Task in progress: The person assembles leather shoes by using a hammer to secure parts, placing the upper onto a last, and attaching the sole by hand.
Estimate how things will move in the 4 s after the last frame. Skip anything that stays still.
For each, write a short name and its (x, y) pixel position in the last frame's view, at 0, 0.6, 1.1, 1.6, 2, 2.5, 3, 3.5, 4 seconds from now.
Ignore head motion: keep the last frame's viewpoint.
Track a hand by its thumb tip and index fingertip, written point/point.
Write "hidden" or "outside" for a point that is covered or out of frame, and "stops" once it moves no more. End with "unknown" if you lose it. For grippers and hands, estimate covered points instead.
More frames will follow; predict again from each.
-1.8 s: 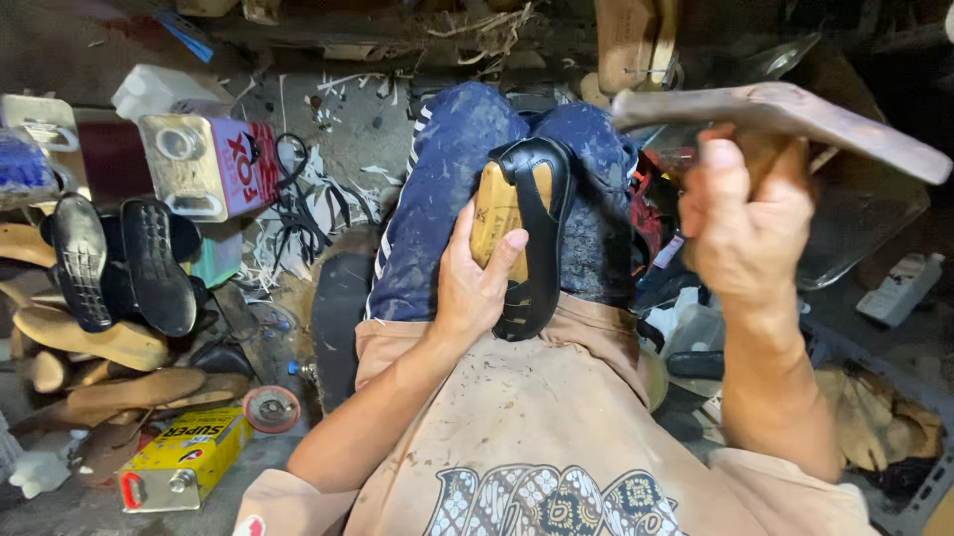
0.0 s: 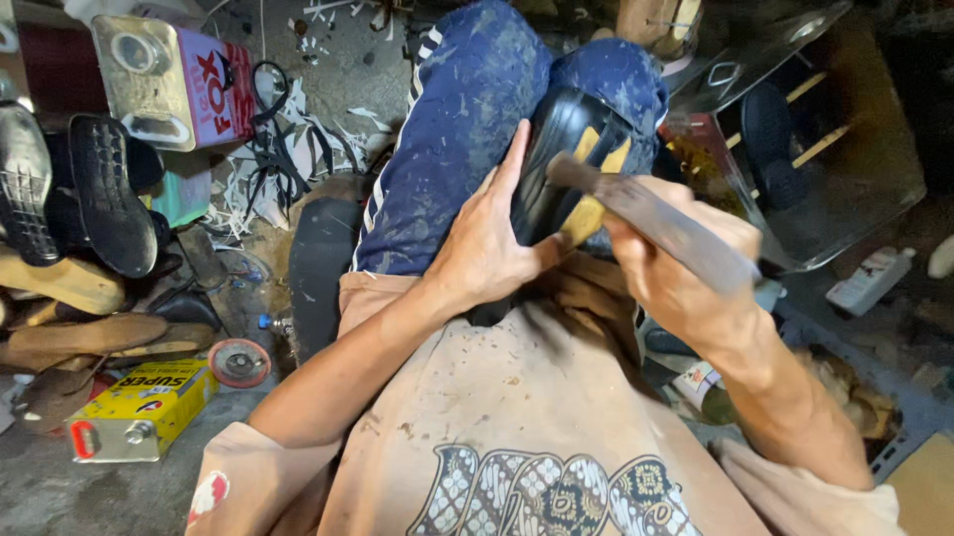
cobbler's hammer: (644, 213) (657, 230) (887, 196) (797, 274) (768, 301) (692, 282) (617, 272) (616, 271) (605, 301)
black shoe on yellow wooden last: (559, 186) (563, 186) (553, 219) (569, 237) (568, 234) (501, 245) (349, 188) (325, 179) (338, 197)
left hand: (573, 235)/(523, 116) (574, 236)/(524, 118) (529, 213)/(561, 165) (554, 236)/(556, 195) (549, 236)/(549, 201) (386, 244)/(443, 180) (280, 155)/(383, 143) (251, 154)/(348, 134) (269, 167)/(373, 156)
right hand: (625, 218)/(637, 210) (635, 226)/(635, 218) (825, 214)/(803, 214) (752, 284)/(736, 285) (720, 302)/(717, 281) (673, 301)/(654, 340) (617, 294)/(645, 299) (661, 275)/(672, 269) (594, 300)/(603, 290)

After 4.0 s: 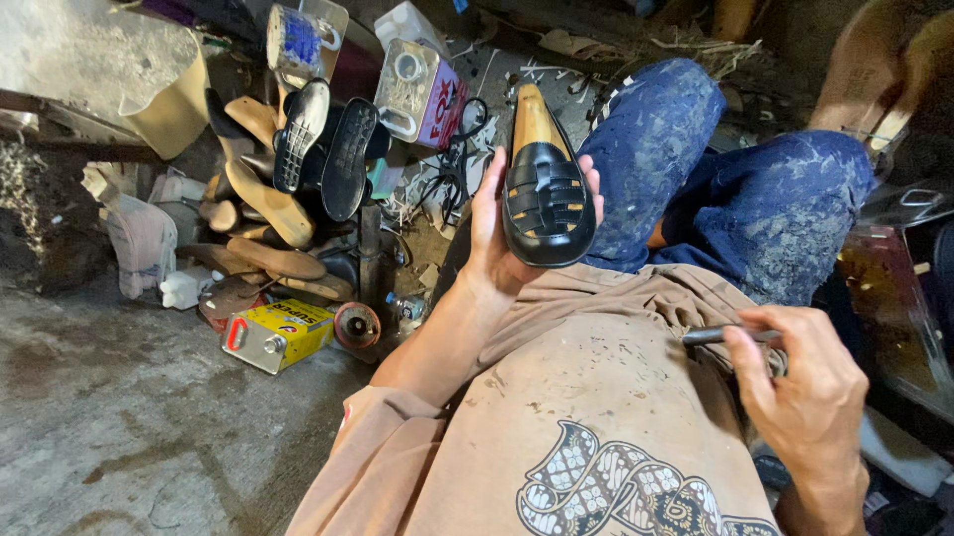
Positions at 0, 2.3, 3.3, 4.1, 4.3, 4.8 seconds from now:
cobbler's hammer: (750, 338) outside outside (862, 417) (835, 415) (846, 398)
black shoe on yellow wooden last: (543, 182) (744, 250) (745, 250) (726, 259) stops
left hand: (504, 148)/(582, 157) (771, 280)/(777, 219) (779, 308)/(765, 241) (746, 312)/(760, 271) stops
right hand: (739, 334)/(750, 328) outside/(922, 308) outside/(949, 499) (803, 404)/(798, 416) (774, 408)/(795, 401) (789, 393)/(781, 417)

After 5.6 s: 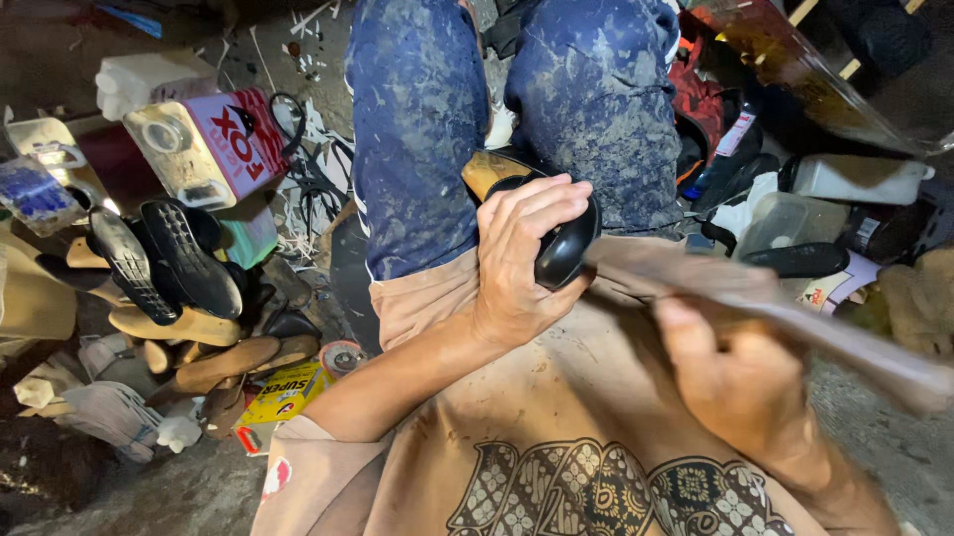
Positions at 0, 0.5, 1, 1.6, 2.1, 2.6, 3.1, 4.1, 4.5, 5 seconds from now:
cobbler's hammer: (730, 295) (711, 304) (679, 325) (781, 283) (734, 235) (757, 213) (744, 171) (666, 238) (757, 253) (682, 361)
black shoe on yellow wooden last: (540, 216) (550, 211) (550, 197) (545, 198) (529, 198) (537, 201) (535, 208) (450, 523) (486, 293) (479, 274)
left hand: (589, 247)/(579, 206) (605, 248)/(589, 187) (592, 235)/(600, 161) (592, 229)/(585, 170) (585, 231)/(576, 167) (585, 236)/(583, 169) (589, 226)/(575, 177) outside (546, 331)/(506, 286) (538, 321)/(501, 264)
right hand: (680, 308)/(712, 280) (665, 311)/(696, 286) (644, 305)/(682, 305) (715, 295)/(727, 264) (714, 253)/(700, 254) (719, 235)/(699, 244) (712, 198)/(677, 210) (652, 224)/(663, 215) (711, 280)/(714, 273) (652, 377)/(629, 335)

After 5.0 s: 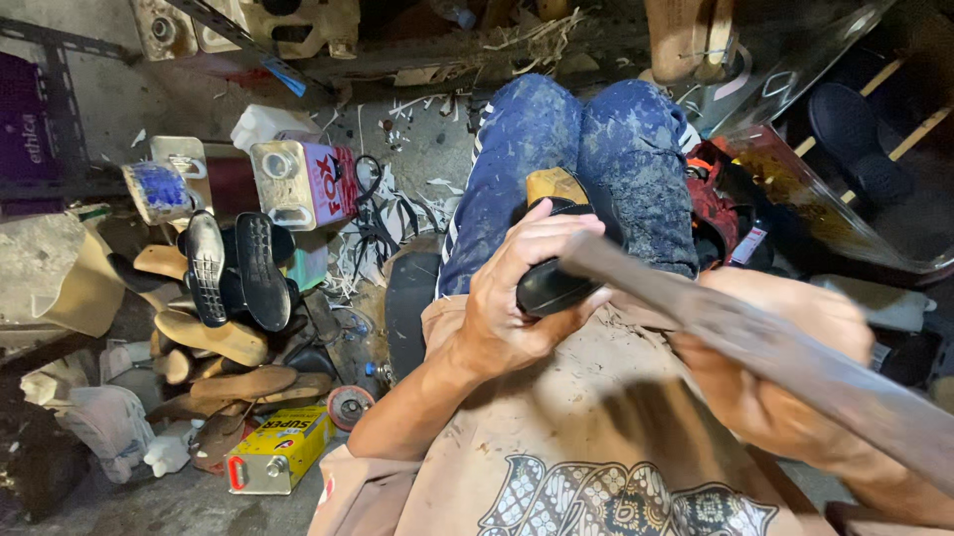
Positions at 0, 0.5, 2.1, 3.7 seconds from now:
cobbler's hammer: (723, 325) (725, 348) hidden hidden
black shoe on yellow wooden last: (563, 246) (556, 247) (619, 279) (403, 230)
left hand: (603, 293)/(586, 235) (586, 302)/(577, 241) (460, 233)/(506, 72) (425, 272)/(359, 214)
right hand: (698, 334)/(678, 309) (696, 366)/(686, 357) unknown

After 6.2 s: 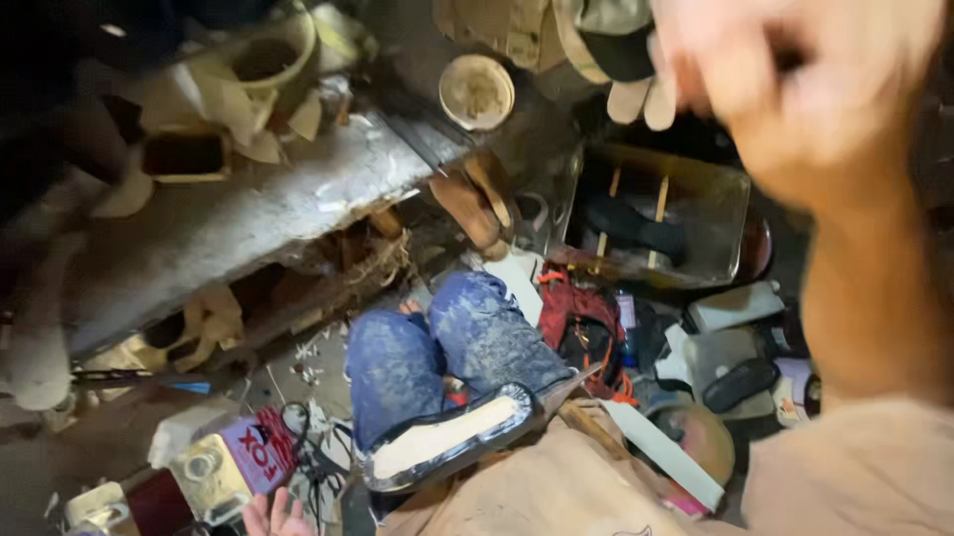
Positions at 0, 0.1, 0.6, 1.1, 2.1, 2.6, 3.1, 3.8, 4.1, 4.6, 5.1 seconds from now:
black shoe upper on brown wooden last: (450, 438) (450, 438) (450, 438) (450, 438) (475, 476) (599, 405) (588, 372) (387, 463) (389, 462) (408, 462) (387, 462)
black rubber sole: (635, 228) (635, 228) (625, 217) (659, 264) outside outside (340, 515) (255, 520) (254, 520) (251, 532) (248, 512)
left hand: (283, 512)/(240, 512) (276, 513)/(241, 511) (286, 456)/(247, 467) (339, 427)/(320, 393) outside outside/(276, 519) (229, 526)/(266, 427) outside/(238, 442) (342, 531)/(256, 433) outside/(260, 443) (329, 522)/(262, 425)
right hand: (704, 7)/(694, 115) (673, 160)/(670, 161) (635, 253)/(640, 197) (710, 273)/(652, 304) (504, 500)/(456, 448) (627, 386)/(606, 375) (659, 463)/(596, 436) (462, 481)/(447, 425) (470, 484)/(448, 422) (498, 479)/(460, 415) (471, 482)/(449, 420)

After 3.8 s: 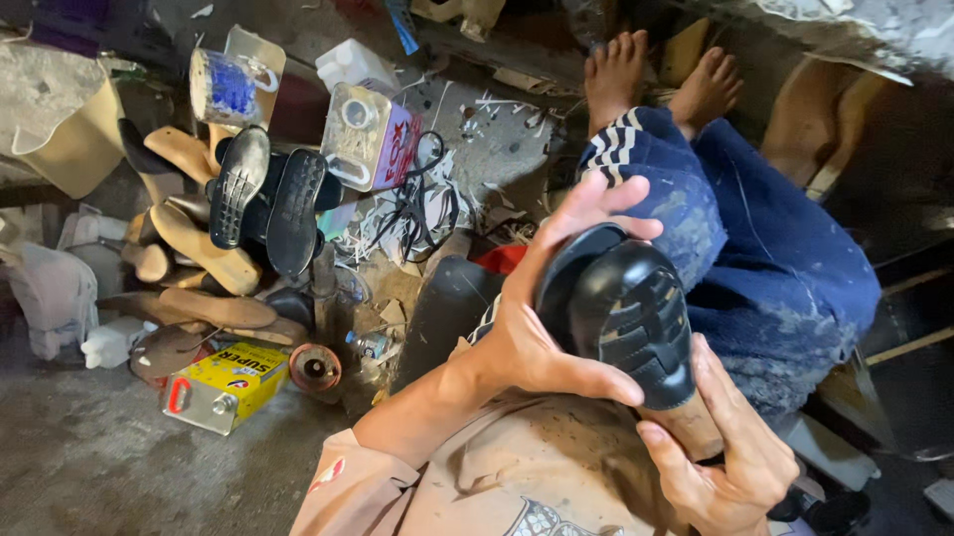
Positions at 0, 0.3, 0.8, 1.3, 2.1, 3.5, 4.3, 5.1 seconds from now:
black shoe upper on brown wooden last: (644, 339) (638, 338) (643, 352) (623, 330) (625, 324) (753, 446) (807, 445) (779, 448)
black rubber sole: (566, 283) (562, 281) (562, 294) (549, 261) (549, 243) outside outside outside
left hand: (629, 406)/(590, 178) (632, 386)/(604, 187) (631, 413)/(618, 207) (617, 360)/(598, 182) (619, 343)/(608, 176) (741, 535)/(764, 458) outside/(894, 479) outside/(838, 478)
right hand: (652, 411)/(703, 361) (648, 416)/(696, 354) (648, 426)/(687, 350) (637, 409)/(685, 348) (642, 405)/(682, 339) (881, 396)/(836, 352) outside outside

